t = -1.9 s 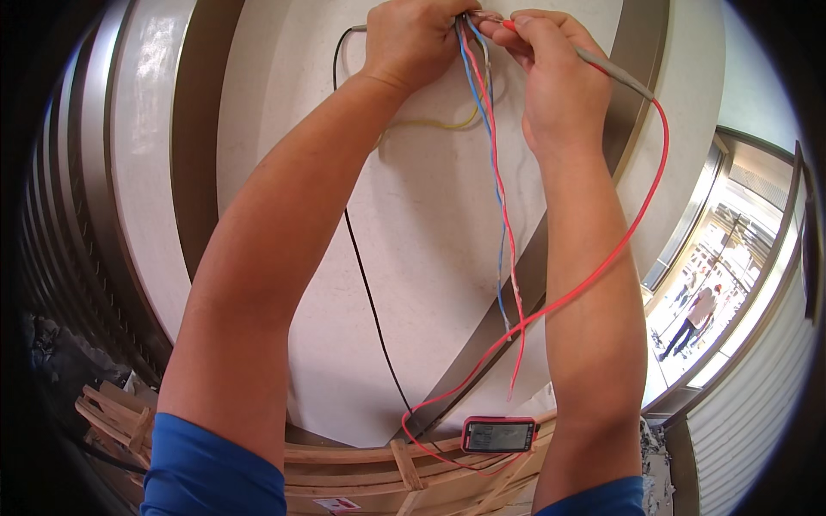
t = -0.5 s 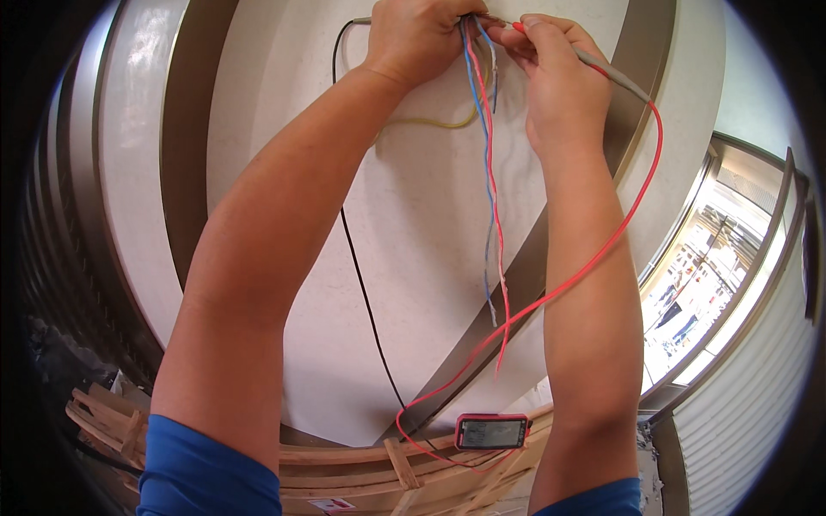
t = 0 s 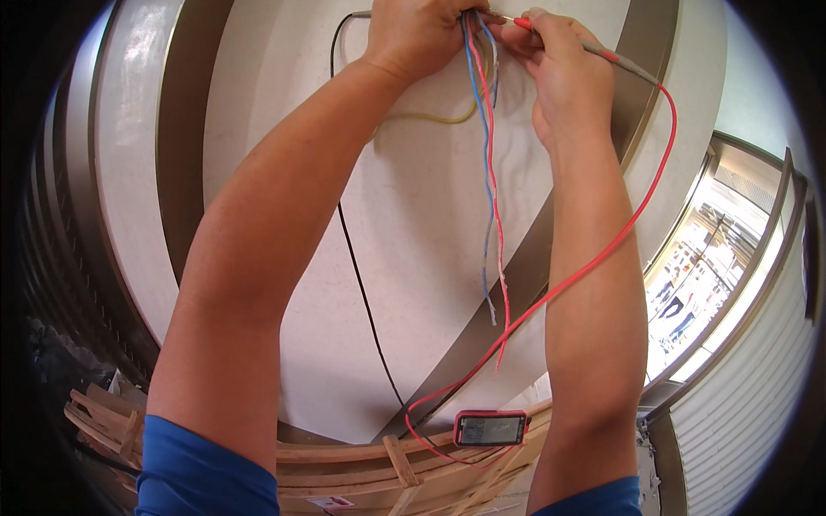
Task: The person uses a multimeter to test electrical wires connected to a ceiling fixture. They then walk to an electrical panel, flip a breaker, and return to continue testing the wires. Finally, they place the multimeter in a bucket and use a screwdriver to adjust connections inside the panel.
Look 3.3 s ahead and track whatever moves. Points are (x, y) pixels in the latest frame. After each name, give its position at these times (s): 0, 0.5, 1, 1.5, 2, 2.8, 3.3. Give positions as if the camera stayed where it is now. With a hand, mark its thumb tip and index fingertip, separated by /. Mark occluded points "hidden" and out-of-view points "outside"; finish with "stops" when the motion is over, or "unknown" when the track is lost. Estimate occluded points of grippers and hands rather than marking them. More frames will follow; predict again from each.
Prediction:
red and grey multimeter probe: (578, 44) (580, 41) (562, 42) (546, 34) stops
black and grey multimeter probe: (407, 15) (408, 12) (396, 23) (410, 101) (423, 178) (424, 164) (427, 160)
bundle of long red, blue and yellow-green wires: (489, 126) (492, 127) (457, 120) (467, 145) (460, 149) (456, 150) (456, 161)
left hand: (477, 11)/(478, 8) (477, 7)/(480, 3) (453, 12)/outside (389, 127)/(403, 129) (440, 124)/(453, 123) (431, 123)/(442, 116) (433, 128)/(429, 104)
right hand: (536, 15)/(525, 23) (535, 10)/(523, 21) (522, 11)/(509, 20) (506, 7)/(490, 17) stops

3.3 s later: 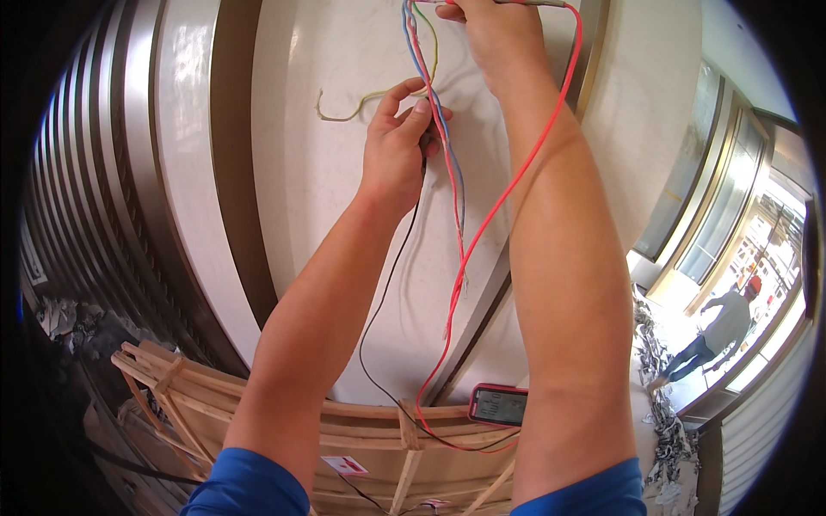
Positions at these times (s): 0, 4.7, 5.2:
bundle of long red, blue and yellow-green wires: (441, 126) hidden (403, 144)

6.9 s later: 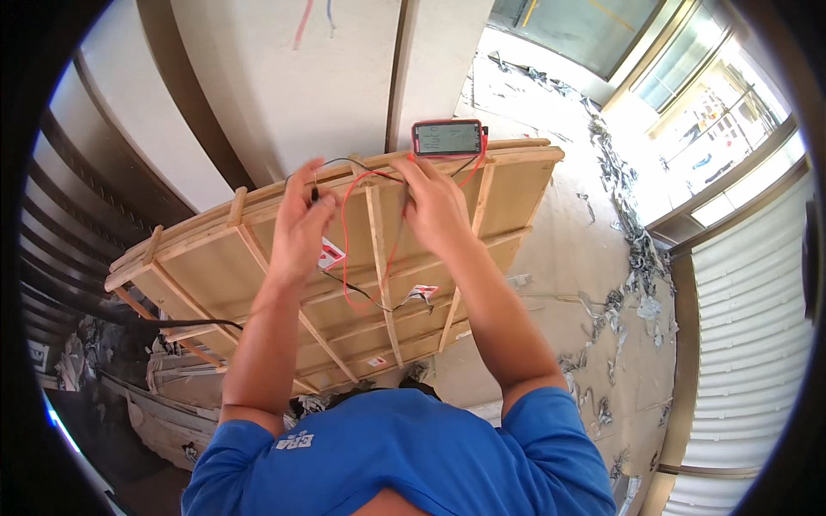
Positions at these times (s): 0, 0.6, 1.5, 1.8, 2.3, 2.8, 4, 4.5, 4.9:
red and grey multimeter probe: (408, 191) (329, 195) (411, 279) hidden hidden hidden hidden hidden hidden
black and grey multimeter probe: (314, 204) (312, 177) (384, 289) hidden hidden hidden hidden hidden hidden
left hand: (325, 198)/(323, 162) (329, 173)/(326, 143) (391, 384)/(537, 315) outside/(653, 506) (738, 418)/(735, 441) (743, 307)/(756, 335) (680, 162)/(678, 176) (653, 71)/(675, 92) (614, 37)/(635, 53)
right hand: (413, 192)/(399, 163) (365, 173)/(349, 159) (487, 372)/(492, 363) (486, 413)/(490, 408) (544, 438)/(544, 436) (562, 410)/(561, 407) (632, 257)/(629, 258) (609, 201)/(606, 204) (583, 164)/(582, 167)

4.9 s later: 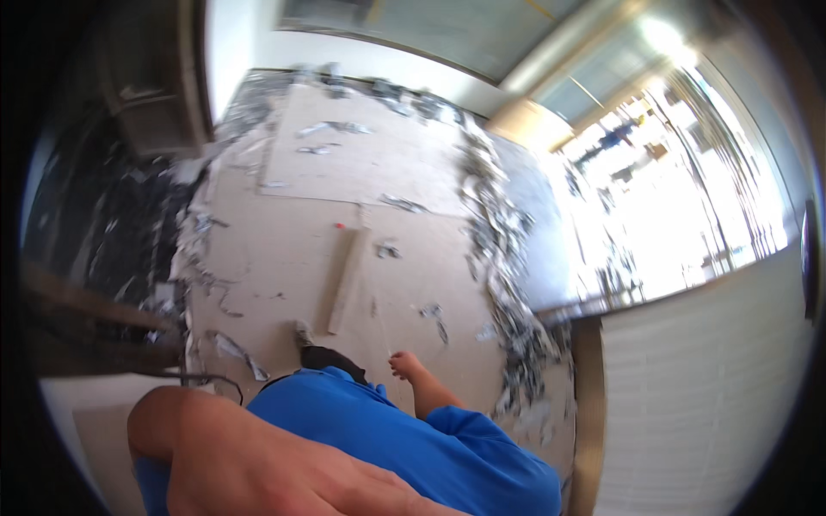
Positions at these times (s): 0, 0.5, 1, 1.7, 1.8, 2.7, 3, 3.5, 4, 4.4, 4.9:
right hand: (388, 360)/(388, 358) (295, 192)/(296, 192) (249, 192)/(250, 194) (123, 127)/(124, 130) (127, 136)/(129, 138) (85, 112)/(87, 113) (98, 101)/(100, 100) (116, 110)/(118, 112) (152, 37)/(154, 38) (147, 56)/(147, 58) (184, 26)/(185, 27)

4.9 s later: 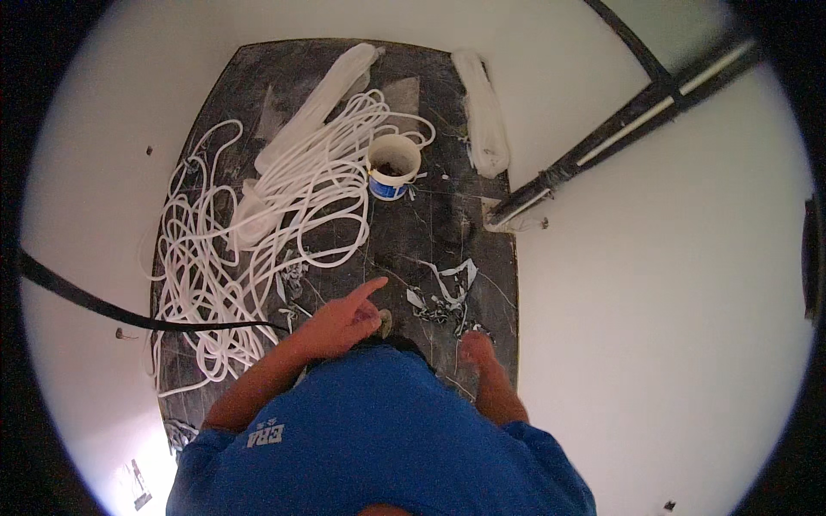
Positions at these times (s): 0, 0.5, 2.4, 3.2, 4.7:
left hand: (376, 321)/(379, 280) (404, 168)/(407, 149) outside outside outside
right hand: (459, 347)/(460, 344) (464, 266)/(466, 264) (541, 83)/(542, 80) (532, 47)/(535, 52) (532, 52)/(536, 57)

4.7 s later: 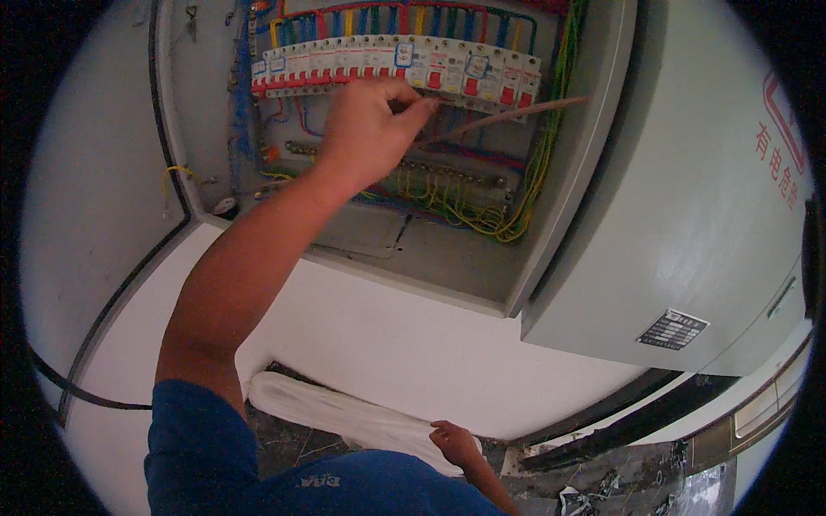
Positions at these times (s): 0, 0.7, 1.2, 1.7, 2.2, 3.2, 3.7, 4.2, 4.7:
left hand: (431, 103)/(418, 109) (439, 116)/(422, 114) (426, 130)/(426, 113) (417, 115)/(420, 107) (416, 107)/(414, 96) (426, 106)/(417, 97) (400, 164)/(393, 150) outside unknown
right hand: (431, 437)/(434, 426) (429, 441)/(431, 429) (431, 441)/(433, 430) (431, 441)/(434, 430) (430, 442)/(432, 432) (435, 448)/(440, 439) (443, 455)/(448, 446) (503, 504)/(507, 498) outside

